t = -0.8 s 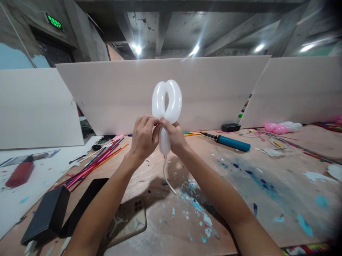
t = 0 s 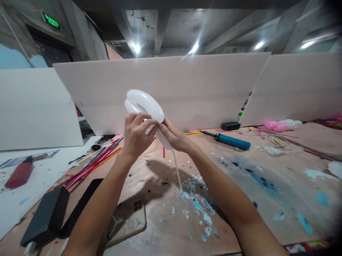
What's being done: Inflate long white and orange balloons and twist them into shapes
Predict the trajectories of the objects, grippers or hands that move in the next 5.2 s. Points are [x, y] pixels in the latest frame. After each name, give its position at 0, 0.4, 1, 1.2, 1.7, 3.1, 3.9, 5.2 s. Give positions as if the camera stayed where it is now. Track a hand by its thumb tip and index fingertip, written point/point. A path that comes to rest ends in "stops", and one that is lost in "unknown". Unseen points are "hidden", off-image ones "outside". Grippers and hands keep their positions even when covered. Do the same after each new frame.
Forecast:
long white twisted balloon: [150, 110] [161, 98] [161, 94] [156, 97] [164, 92] [148, 97] [142, 102] [145, 113]
left hand: [157, 125]/[157, 124] [155, 122]/[148, 110] [161, 130]/[161, 117] [158, 124]/[156, 119] [166, 136]/[165, 132] [153, 116]/[154, 118] [155, 124]/[153, 135] [161, 133]/[153, 137]
right hand: [159, 124]/[153, 121] [169, 115]/[162, 111] [162, 122]/[164, 125] [162, 127]/[164, 135] [163, 137]/[171, 147] [156, 133]/[157, 125] unknown

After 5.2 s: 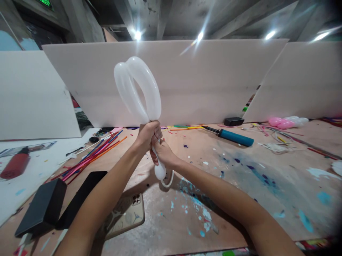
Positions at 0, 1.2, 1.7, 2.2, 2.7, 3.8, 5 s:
long white twisted balloon: [144, 103] [144, 109] [137, 108] [138, 111] [140, 110] [175, 118] [186, 107]
left hand: [161, 127]/[153, 131] [161, 128]/[150, 130] [158, 119]/[148, 125] [166, 121]/[160, 129] [168, 126]/[160, 132] [183, 139]/[181, 137] [177, 137]/[172, 143]
right hand: [151, 135]/[154, 152] [152, 133]/[158, 151] [154, 135]/[145, 151] [155, 132]/[155, 147] [153, 136]/[158, 145] [188, 110]/[183, 120] [183, 110]/[177, 116]

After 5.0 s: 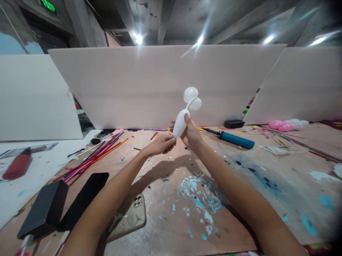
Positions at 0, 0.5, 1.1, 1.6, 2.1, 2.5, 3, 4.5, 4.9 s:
long white twisted balloon: [187, 110] [156, 114] [138, 111] [163, 119] [170, 135] [167, 137] [167, 136] [181, 122] [189, 116]
left hand: [179, 139]/[174, 145] [166, 120]/[172, 123] [149, 111]/[152, 110] [167, 137]/[164, 138] [171, 133]/[170, 131] [164, 135]/[164, 133] [160, 136]/[161, 132] [170, 144]/[173, 140] [171, 141]/[175, 137]
right hand: [184, 113]/[179, 119] [168, 124]/[168, 131] [160, 139]/[161, 139] [169, 129]/[167, 123] [171, 135]/[173, 125] [174, 138]/[172, 126] [178, 136]/[175, 125] [173, 134]/[172, 130] [173, 135]/[174, 129]

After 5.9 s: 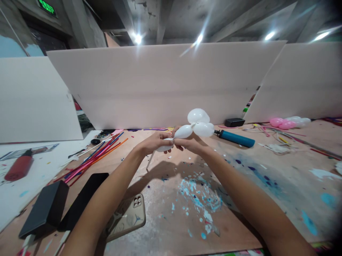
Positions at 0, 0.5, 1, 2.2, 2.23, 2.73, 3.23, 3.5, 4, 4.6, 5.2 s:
long white twisted balloon: [194, 127] [203, 125] [217, 117] [220, 115] [220, 115] [220, 116] [223, 115] [223, 119] [217, 118] [205, 118] [207, 119]
left hand: [174, 145]/[175, 146] [174, 144]/[171, 146] [175, 145]/[174, 146] [189, 143]/[181, 151] [189, 143]/[181, 151] [190, 140]/[181, 151] [187, 140]/[185, 149] [189, 139]/[183, 149] [188, 141]/[178, 149] [187, 144]/[181, 151] [185, 138]/[179, 147]
right hand: [172, 143]/[174, 139] [169, 141]/[172, 137] [181, 120]/[178, 127] [184, 117]/[178, 129] [184, 117]/[178, 129] [186, 115]/[180, 128] [187, 115]/[182, 126] [190, 115]/[183, 125] [183, 118]/[181, 131] [177, 122]/[178, 136] [183, 117]/[179, 131]

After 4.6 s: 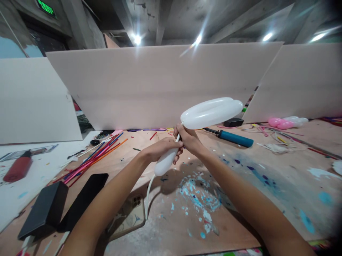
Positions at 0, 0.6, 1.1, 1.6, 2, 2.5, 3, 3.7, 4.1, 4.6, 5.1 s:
long white twisted balloon: [203, 118] [206, 119] [208, 119] [192, 120] [197, 120] [190, 111] [187, 107] [186, 116] stops
left hand: [186, 144]/[181, 150] [184, 138]/[178, 147] [184, 138]/[177, 147] [184, 138]/[178, 148] [182, 135]/[179, 144] [180, 134]/[176, 143] [182, 137]/[176, 147] [179, 153]/[179, 151] [187, 145]/[187, 153] [184, 134]/[183, 144] [185, 136]/[182, 145]
right hand: [176, 122]/[177, 136] [182, 117]/[178, 131] [183, 117]/[180, 129] [184, 117]/[183, 123] [176, 124]/[179, 122] [172, 126]/[175, 123] [183, 117]/[179, 119] [185, 115]/[181, 122] [184, 116]/[179, 121] [181, 118]/[177, 124] [180, 120]/[174, 126]

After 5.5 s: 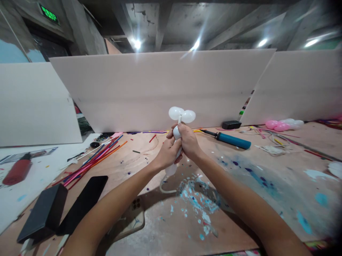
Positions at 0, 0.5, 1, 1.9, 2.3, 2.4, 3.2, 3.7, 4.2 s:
long white twisted balloon: [181, 121] [181, 122] [185, 123] [184, 123] [184, 120] [182, 124] [182, 115] [184, 114] [164, 121]
left hand: [185, 138]/[180, 146] [184, 136]/[180, 148] [180, 135]/[174, 145] [181, 135]/[175, 147] [181, 136]/[178, 149] [179, 136]/[178, 147] [170, 139]/[169, 139] [166, 139]/[164, 133] [161, 131]/[162, 133]
right hand: [179, 122]/[173, 129] [184, 119]/[175, 124] [183, 121]/[172, 126] [183, 122]/[172, 127] [181, 122]/[171, 125] [180, 122]/[171, 124] [168, 134]/[171, 137] [170, 126]/[170, 127] [158, 121]/[157, 122]

